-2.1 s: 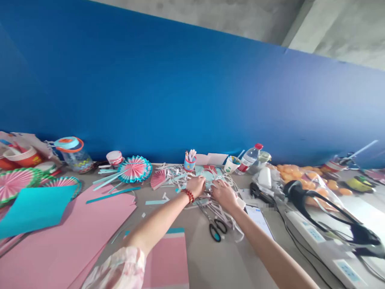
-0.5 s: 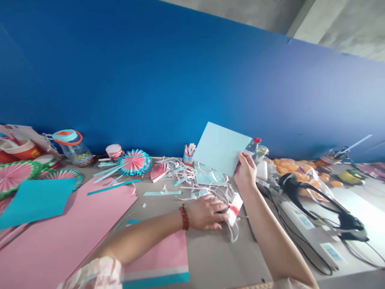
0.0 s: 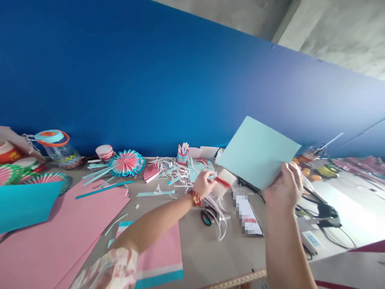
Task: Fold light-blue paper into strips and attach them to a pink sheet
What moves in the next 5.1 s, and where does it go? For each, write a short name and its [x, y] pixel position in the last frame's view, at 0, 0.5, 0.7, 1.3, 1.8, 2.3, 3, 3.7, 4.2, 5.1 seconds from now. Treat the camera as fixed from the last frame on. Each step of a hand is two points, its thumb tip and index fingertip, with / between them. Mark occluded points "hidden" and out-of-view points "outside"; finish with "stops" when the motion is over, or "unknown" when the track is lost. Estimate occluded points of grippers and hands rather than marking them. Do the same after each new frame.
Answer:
light-blue paper sheet: [259, 153] [223, 177] [186, 189] [114, 163] [103, 197] [108, 212] [117, 237] [118, 232] [127, 232] [123, 208]
long light-blue paper strip: [156, 193] [156, 193] [156, 193] [156, 193] [157, 188] [153, 187] [148, 185] stops
white box with red band: [223, 182] [213, 178] [209, 176] [199, 172] stops
black and teal scissors: [209, 215] [209, 215] [209, 215] [210, 207] stops
left hand: [214, 182]/[215, 174] [187, 169]/[191, 163] [171, 175]/[175, 170] [109, 164]/[110, 156] [75, 174]/[82, 177] unknown
right hand: [282, 165]/[283, 167] [241, 182]/[242, 182] [204, 182]/[205, 183] [191, 205]/[185, 198] [167, 197]/[162, 194] [143, 188]/[140, 184] [143, 161]/[139, 161] [206, 160]/[203, 160] [135, 157]/[134, 156] [211, 163]/[210, 164]

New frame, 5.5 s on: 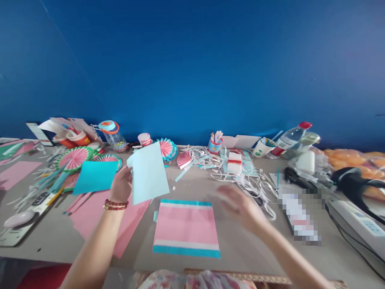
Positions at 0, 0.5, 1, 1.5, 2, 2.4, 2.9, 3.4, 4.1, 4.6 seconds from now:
light-blue paper sheet: [148, 173] [120, 184] [145, 212] [172, 242] [172, 235] [158, 200] [150, 169] [186, 230] [195, 233] [192, 228]
pink sheet with blue borders: [186, 227] [197, 199] [200, 194] [200, 194] [192, 186] [164, 181] stops
long light-blue paper strip: [183, 172] [183, 172] [185, 173] [187, 174] [170, 170] [179, 147] [230, 170] [232, 191] [201, 215] [193, 219]
left hand: [134, 167]/[135, 163] [100, 178]/[108, 176] unknown
right hand: [227, 202]/[220, 192] [207, 209]/[199, 196] [186, 171]/[181, 172] [190, 168]/[187, 167] [173, 164]/[171, 163] [180, 148]/[178, 144] [233, 181]/[232, 174] [233, 200]/[231, 197] [207, 214]/[209, 214] [212, 218]/[207, 217]

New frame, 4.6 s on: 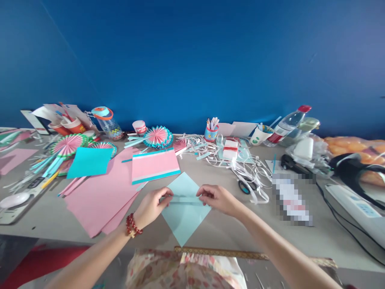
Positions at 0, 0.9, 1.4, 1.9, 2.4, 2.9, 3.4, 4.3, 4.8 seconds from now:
light-blue paper sheet: [183, 209] [186, 201] [189, 197] [189, 197] [196, 186] [197, 180] stops
long light-blue paper strip: [183, 198] [187, 208] [189, 209] [189, 213] [194, 204] [193, 195] [193, 197] [191, 200] [190, 200]
left hand: [170, 197]/[172, 197] [171, 217]/[176, 203] [172, 214]/[180, 200] [169, 225]/[177, 214] [183, 217]/[188, 201] [174, 198]/[183, 187] [173, 203]/[184, 197] [171, 210]/[181, 195] [170, 210]/[180, 192]
right hand: [203, 199]/[198, 199] [208, 205]/[203, 207] [211, 211]/[204, 214] [212, 213]/[204, 216] [207, 205]/[202, 204] [203, 196]/[199, 194] [202, 197]/[200, 199] [201, 200]/[193, 200] [199, 203]/[192, 202]

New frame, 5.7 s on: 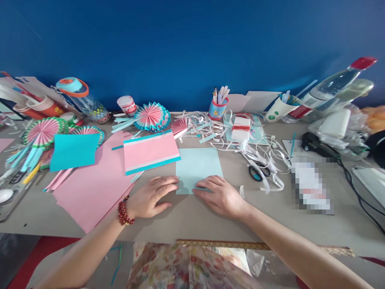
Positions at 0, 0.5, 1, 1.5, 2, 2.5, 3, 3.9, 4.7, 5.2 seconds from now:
long light-blue paper strip: [191, 191] [192, 191] [191, 191] [191, 191] [191, 191] [197, 191] [200, 191] [199, 191] [200, 192] [191, 193]
left hand: [169, 202]/[179, 189] [165, 198]/[177, 187] [164, 197]/[178, 188] [164, 197]/[178, 189] [165, 197]/[179, 194] [164, 197]/[179, 195] [165, 196]/[179, 195] [167, 198]/[177, 195] [206, 246]/[207, 201] [206, 243]/[205, 202]
right hand: [202, 196]/[194, 192] [202, 196]/[194, 192] [202, 196]/[194, 192] [202, 196]/[194, 192] [202, 196]/[194, 192] [213, 192]/[204, 188] [222, 188]/[216, 187] [230, 189]/[219, 193] [229, 190]/[218, 193] [188, 184]/[188, 188]

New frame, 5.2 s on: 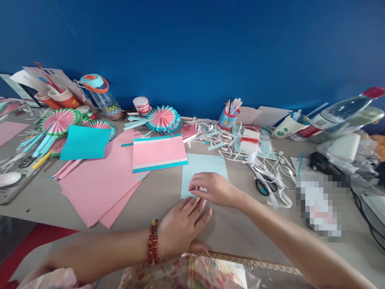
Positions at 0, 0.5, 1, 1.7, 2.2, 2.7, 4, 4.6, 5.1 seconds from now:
long light-blue paper strip: [197, 198] hidden hidden hidden [205, 198] stops
right hand: [196, 189]/[195, 193] [188, 188]/[187, 190] [188, 188]/[186, 190] [186, 188]/[186, 190] [186, 178]/[190, 183] [228, 192]/[229, 195] [232, 195]/[235, 198] [233, 195]/[236, 199] [246, 193]/[245, 194]

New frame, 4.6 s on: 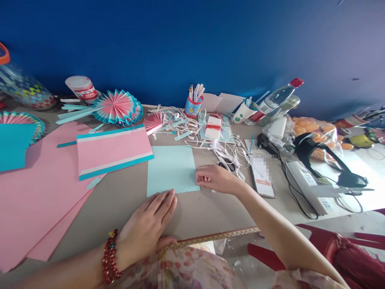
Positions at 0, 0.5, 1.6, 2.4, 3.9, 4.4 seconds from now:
light-blue paper sheet: [173, 169] [173, 169] [173, 169] [174, 164] [169, 187] [167, 179]
long light-blue paper strip: [175, 190] [174, 190] [179, 149] [159, 139] stops
left hand: [178, 240]/[177, 200] [178, 240]/[176, 200] [166, 151]/[167, 153] [174, 189]/[174, 185] [144, 210]/[146, 211] [148, 201]/[146, 207]
right hand: [198, 182]/[201, 185] [209, 178]/[208, 180] [196, 158]/[193, 152] [198, 182]/[193, 179] [190, 215]/[187, 210] [166, 209]/[169, 205]

